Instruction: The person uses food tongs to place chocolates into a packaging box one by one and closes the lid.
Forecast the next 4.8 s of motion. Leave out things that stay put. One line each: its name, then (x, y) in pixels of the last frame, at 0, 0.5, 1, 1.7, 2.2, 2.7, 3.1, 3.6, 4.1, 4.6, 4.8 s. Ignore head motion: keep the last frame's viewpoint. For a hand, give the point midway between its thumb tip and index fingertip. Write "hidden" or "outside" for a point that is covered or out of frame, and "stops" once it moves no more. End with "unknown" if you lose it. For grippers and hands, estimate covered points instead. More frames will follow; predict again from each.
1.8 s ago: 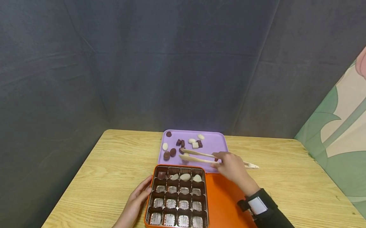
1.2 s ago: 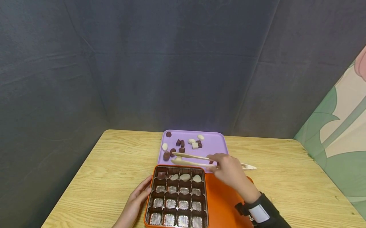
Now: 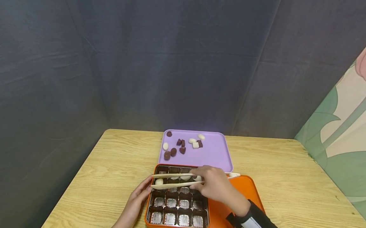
cream food tongs: (193, 179) (194, 176) (197, 169) (210, 160) (216, 156) (215, 157) (213, 156) (215, 156) (219, 160) (215, 170) (213, 177)
dark heart-shaped chocolate: (182, 150) (182, 150) (182, 150) (182, 150) (182, 150) (182, 150) (184, 148) (184, 148) (185, 151) (178, 163) (175, 171)
right hand: (194, 179) (194, 177) (197, 169) (210, 160) (215, 157) (213, 157) (211, 158) (213, 157) (217, 160) (214, 171) (213, 177)

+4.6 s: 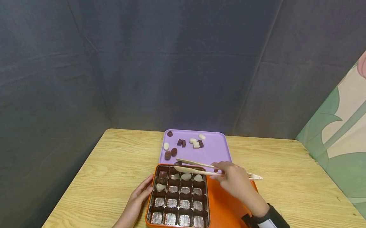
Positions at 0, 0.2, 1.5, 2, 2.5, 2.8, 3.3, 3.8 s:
cream food tongs: (216, 170) (214, 177) (213, 186) (212, 185) (212, 177) (210, 168) (206, 156) (197, 153)
dark heart-shaped chocolate: (179, 163) (176, 171) (174, 183) (173, 182) (173, 188) stops
right hand: (215, 171) (214, 178) (212, 186) (211, 185) (210, 177) (209, 169) (205, 157) (196, 155)

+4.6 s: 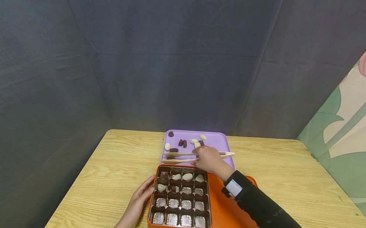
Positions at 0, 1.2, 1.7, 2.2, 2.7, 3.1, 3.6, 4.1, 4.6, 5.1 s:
cream food tongs: (196, 156) (200, 155) (208, 156) (217, 159) (221, 164) (226, 177) (226, 184) (226, 185) (227, 176) (232, 161)
dark rounded chocolate: (170, 157) (173, 156) (178, 154) (184, 155) (186, 160) (188, 176) (187, 184) (187, 188) stops
right hand: (195, 159) (200, 156) (207, 156) (215, 160) (219, 165) (224, 178) (225, 186) (224, 186) (226, 178) (232, 162)

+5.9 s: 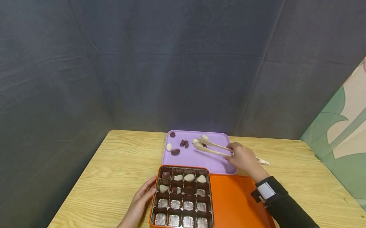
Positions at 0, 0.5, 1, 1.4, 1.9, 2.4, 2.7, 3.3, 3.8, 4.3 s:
cream food tongs: (229, 152) (227, 151) (228, 152) (229, 154) (231, 158) (230, 159) (231, 160) (234, 161) (241, 168) (248, 177)
white square chocolate: (199, 145) (199, 144) (200, 145) (200, 147) (201, 150) (201, 150) (201, 149) (203, 149) (206, 154) (208, 162)
right hand: (229, 153) (228, 153) (229, 153) (229, 155) (231, 159) (231, 160) (231, 161) (234, 162) (241, 169) (246, 178)

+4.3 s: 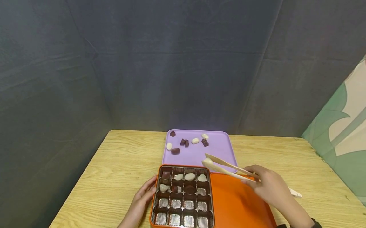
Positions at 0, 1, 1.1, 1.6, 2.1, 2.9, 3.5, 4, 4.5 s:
cream food tongs: (249, 176) (248, 194) (248, 194) (247, 190) (234, 170) (217, 154) (209, 154) (204, 154) (204, 154)
white square chocolate: (208, 161) (202, 187) stops
right hand: (247, 177) (246, 197) (246, 196) (245, 191) (235, 171) (217, 155) (209, 155) (205, 155) (206, 154)

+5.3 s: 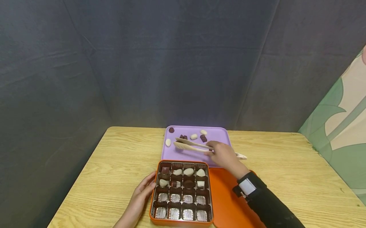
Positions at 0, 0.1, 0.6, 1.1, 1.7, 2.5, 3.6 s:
cream food tongs: (209, 149) (209, 150) (212, 157) (207, 179) (201, 189) (199, 184) (201, 147)
dark oval chocolate: (180, 141) (180, 141) (179, 149) (169, 177) (162, 192) (163, 197) (163, 197)
right hand: (209, 151) (210, 151) (212, 158) (209, 180) (203, 189) (202, 185) (201, 149)

